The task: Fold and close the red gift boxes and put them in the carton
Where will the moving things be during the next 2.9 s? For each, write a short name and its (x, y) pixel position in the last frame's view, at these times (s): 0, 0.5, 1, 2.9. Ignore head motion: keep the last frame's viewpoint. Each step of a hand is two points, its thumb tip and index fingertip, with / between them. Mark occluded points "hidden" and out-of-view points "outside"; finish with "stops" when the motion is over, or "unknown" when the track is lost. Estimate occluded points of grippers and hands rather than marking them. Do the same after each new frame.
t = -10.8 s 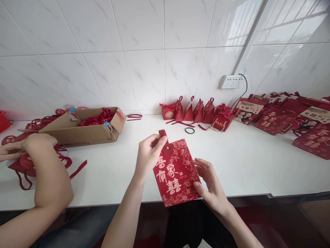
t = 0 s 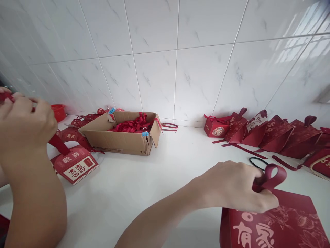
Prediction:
red gift box with gold characters and loop handle: (271, 226) (274, 228) outside (282, 242)
left hand: (273, 201)/(251, 196) (282, 201)/(254, 195) (275, 188)/(260, 190) (283, 203)/(260, 198)

